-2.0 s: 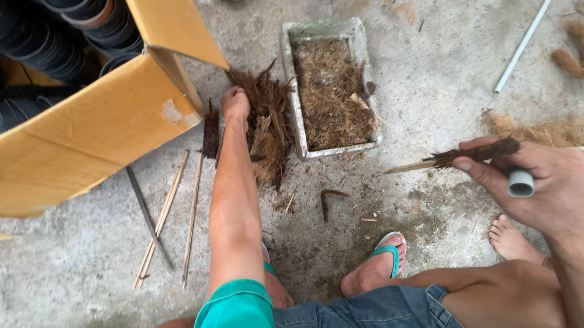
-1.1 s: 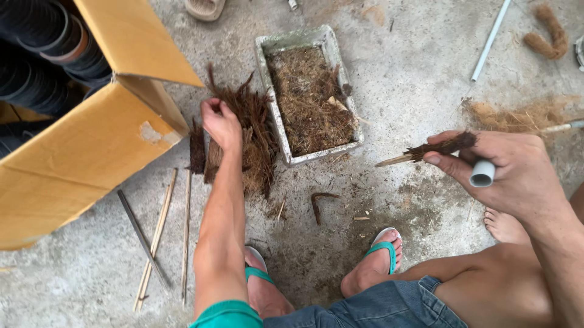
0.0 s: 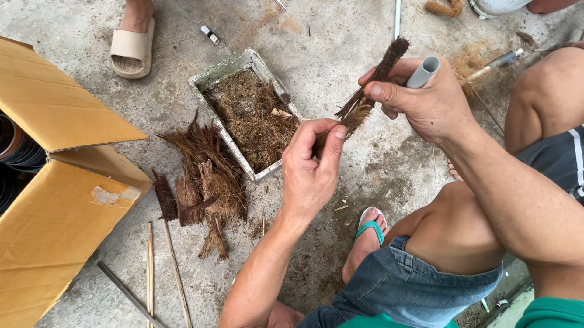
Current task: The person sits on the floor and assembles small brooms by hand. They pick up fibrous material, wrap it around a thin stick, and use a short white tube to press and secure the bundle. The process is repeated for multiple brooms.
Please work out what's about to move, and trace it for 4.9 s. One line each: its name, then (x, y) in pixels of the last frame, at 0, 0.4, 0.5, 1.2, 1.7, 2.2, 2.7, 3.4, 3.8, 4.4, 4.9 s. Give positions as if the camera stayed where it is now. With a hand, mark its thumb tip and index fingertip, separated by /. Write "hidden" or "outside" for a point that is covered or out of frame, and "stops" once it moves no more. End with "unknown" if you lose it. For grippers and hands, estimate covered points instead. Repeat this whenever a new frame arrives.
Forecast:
fiber-wrapped wooden stick: (356, 102) (354, 106) (351, 108) (352, 109) (356, 110) (350, 113) (344, 114) (343, 122) (340, 123) (341, 133) (346, 134)
short white plastic tube: (422, 73) (420, 74) (416, 74) (412, 82) (409, 84) (402, 85) (396, 88) (392, 92) (388, 95) (401, 119) (404, 118)
strip of brown palm fiber: (345, 128) (345, 126) (342, 128) (344, 125) (351, 122) (348, 124) (345, 126) (340, 136) (332, 135) (334, 146) (340, 145)
left hand: (342, 132)/(339, 129) (343, 129)/(336, 134) (347, 129)/(339, 133) (350, 128)/(331, 99) (353, 131)/(344, 106) (351, 131)/(344, 112) (348, 129)/(342, 110) (343, 124)/(324, 89) (341, 128)/(344, 111) (336, 136)/(348, 126) (340, 137)/(346, 125)
right hand: (371, 91)/(366, 82) (368, 91)/(362, 82) (364, 91)/(360, 83) (360, 96)/(356, 90) (357, 99)/(355, 92) (353, 103)/(350, 98) (346, 101)/(346, 103) (344, 106)/(342, 106) (340, 113)/(339, 110) (358, 137)/(343, 110) (360, 137)/(365, 123)

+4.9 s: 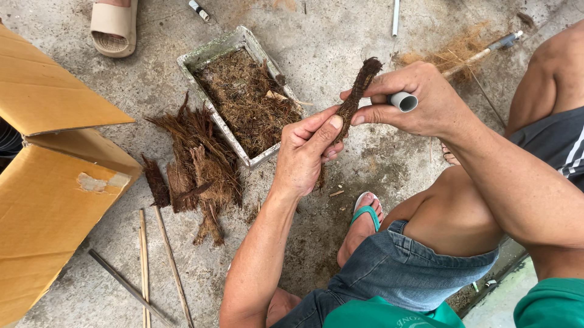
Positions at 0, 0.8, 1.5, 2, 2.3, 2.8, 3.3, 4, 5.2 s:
fiber-wrapped wooden stick: (343, 118) (342, 115) (331, 133) (328, 135) (326, 142) (333, 130) (330, 131) (333, 115) (282, 109)
short white plastic tube: (403, 101) (399, 98) (402, 95) (393, 106) (397, 110) (388, 120) (382, 120) (392, 111) (361, 138)
strip of brown palm fiber: (338, 130) (340, 126) (328, 144) (323, 152) (321, 152) (330, 152) hidden hidden hidden
left hand: (337, 121)/(343, 109) (342, 123)/(344, 103) (328, 125)/(352, 122) (322, 120)/(345, 127) (322, 123)/(347, 129) (335, 127)/(351, 129) (341, 130)/(346, 132) (340, 122)/(333, 96) (295, 108)/(290, 84)
right hand: (358, 122)/(363, 106) (352, 121)/(380, 114) (353, 105)/(349, 102) (348, 114)/(342, 108) (352, 120)/(343, 117) (346, 124)/(341, 115) (343, 124)/(339, 116) (345, 114)/(340, 104) (331, 138)/(363, 138)

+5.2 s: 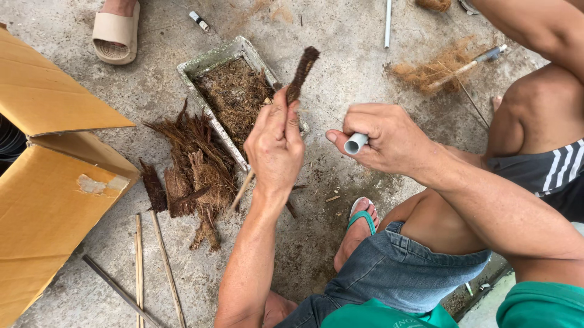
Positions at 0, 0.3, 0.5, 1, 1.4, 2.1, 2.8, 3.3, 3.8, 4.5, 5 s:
fiber-wrapped wooden stick: (279, 114) (274, 126) (276, 126) (275, 145) (302, 159) (281, 125) (288, 155) (314, 132) (280, 112) (285, 156) (304, 160)
short white plastic tube: (357, 142) (355, 158) (361, 155) (362, 177) (375, 130) (354, 132) (363, 123) (370, 92) (345, 150) (360, 164) (391, 81)
left hand: (292, 113)/(287, 90) (294, 112)/(289, 94) (296, 112)/(290, 94) (304, 124)/(309, 111) (338, 157)/(351, 140) (299, 113)/(298, 103) (335, 144)/(339, 132) (329, 129)/(335, 119) (285, 110)/(286, 101) (327, 135)/(330, 122) (355, 160)/(357, 143)
right hand: (327, 142)/(359, 142) (336, 150)/(362, 150) (360, 155)/(362, 150) (358, 158)/(367, 155) (353, 121)/(379, 118) (333, 142)/(349, 144) (348, 131)/(359, 118) (346, 118)/(361, 120) (329, 155)/(347, 150) (342, 140)/(361, 144) (361, 105)/(388, 99)

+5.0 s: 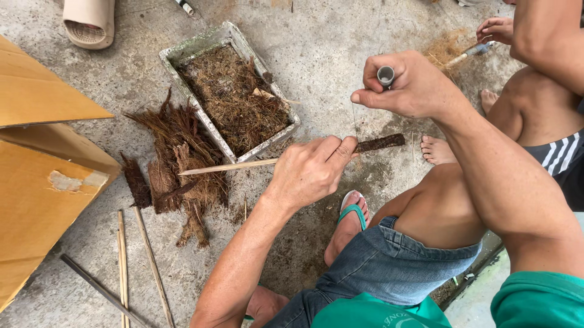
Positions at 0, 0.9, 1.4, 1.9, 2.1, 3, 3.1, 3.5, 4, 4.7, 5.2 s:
fiber-wrapped wooden stick: (297, 157) (271, 116) (271, 141) (288, 150) (306, 134) (265, 124) (262, 138) (284, 154) (302, 150) (277, 113) (282, 126)
short white plastic tube: (386, 77) (337, 141) (331, 166) (366, 83) (358, 83) (332, 164) (330, 172) (351, 125) (369, 73) (343, 124) (341, 141)
left hand: (348, 156)/(351, 139) (284, 101)/(282, 92) (301, 119)/(305, 109) (333, 148)/(331, 138) (325, 135)/(314, 119) (281, 107)/(283, 111) (289, 111)/(292, 115) (325, 139)/(327, 148) (342, 148)/(339, 147) (280, 97)/(272, 85) (289, 105)/(291, 97)
right hand: (355, 100)/(383, 95) (314, 141)/(339, 136) (325, 143)/(335, 143) (342, 116)/(368, 105) (338, 113)/(356, 112) (327, 151)/(338, 147) (330, 153)/(339, 149) (336, 121)/(349, 116) (344, 101)/(372, 94) (324, 128)/(337, 120) (327, 139)/(338, 131)

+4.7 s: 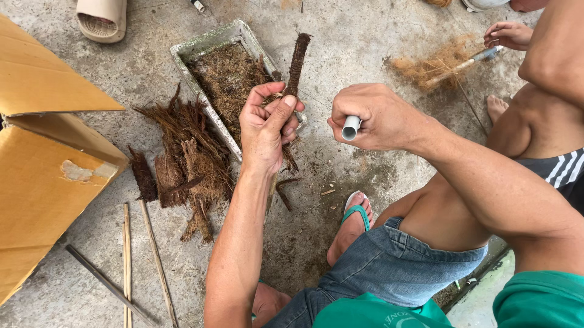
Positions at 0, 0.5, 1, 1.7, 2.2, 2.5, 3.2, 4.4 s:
fiber-wrapped wooden stick: (286, 114) (290, 127) (290, 144) (321, 135) (305, 111) (324, 113) (333, 141) (334, 123)
short white plastic tube: (351, 127) (349, 144) (340, 164) (375, 90) (354, 82) (372, 79) (384, 104) (394, 86)
left hand: (290, 98)/(282, 87) (298, 107)/(300, 99) (317, 125)/(318, 127) (332, 135)/(326, 134) (316, 108)/(306, 108) (330, 119)/(320, 92) (325, 133)/(339, 127) (343, 127)/(332, 114)
right hand: (332, 130)/(346, 123) (335, 141)/(346, 133) (337, 142)/(346, 141) (349, 119)/(366, 117) (318, 99)/(317, 101) (334, 101)/(327, 97) (346, 128)/(333, 118) (361, 116)/(347, 91)

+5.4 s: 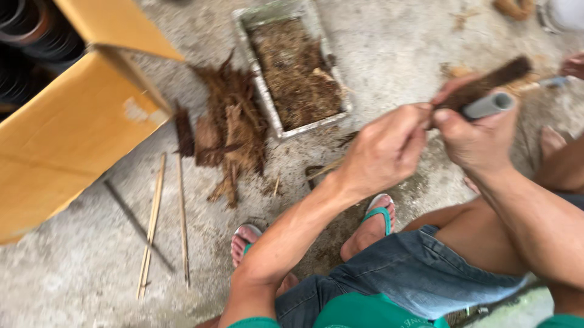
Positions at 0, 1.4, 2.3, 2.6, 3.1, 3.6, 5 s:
fiber-wrapped wooden stick: (429, 114) (408, 120) (406, 116) (394, 116) (355, 97) (340, 89) (368, 150)
short white plastic tube: (488, 105) (467, 108) (465, 106) (471, 89) (425, 143) (400, 167) (469, 98)
left hand: (420, 129)/(426, 116) (423, 135)/(421, 106) (409, 128)/(417, 98) (397, 119)/(407, 98) (359, 91)/(372, 87) (347, 81)/(358, 85) (402, 166)/(418, 148)
right hand: (439, 110)/(444, 100) (423, 118)/(420, 113) (420, 116)/(411, 103) (447, 106)/(443, 100) (393, 135)/(426, 145) (386, 153)/(406, 154) (425, 113)/(461, 114)

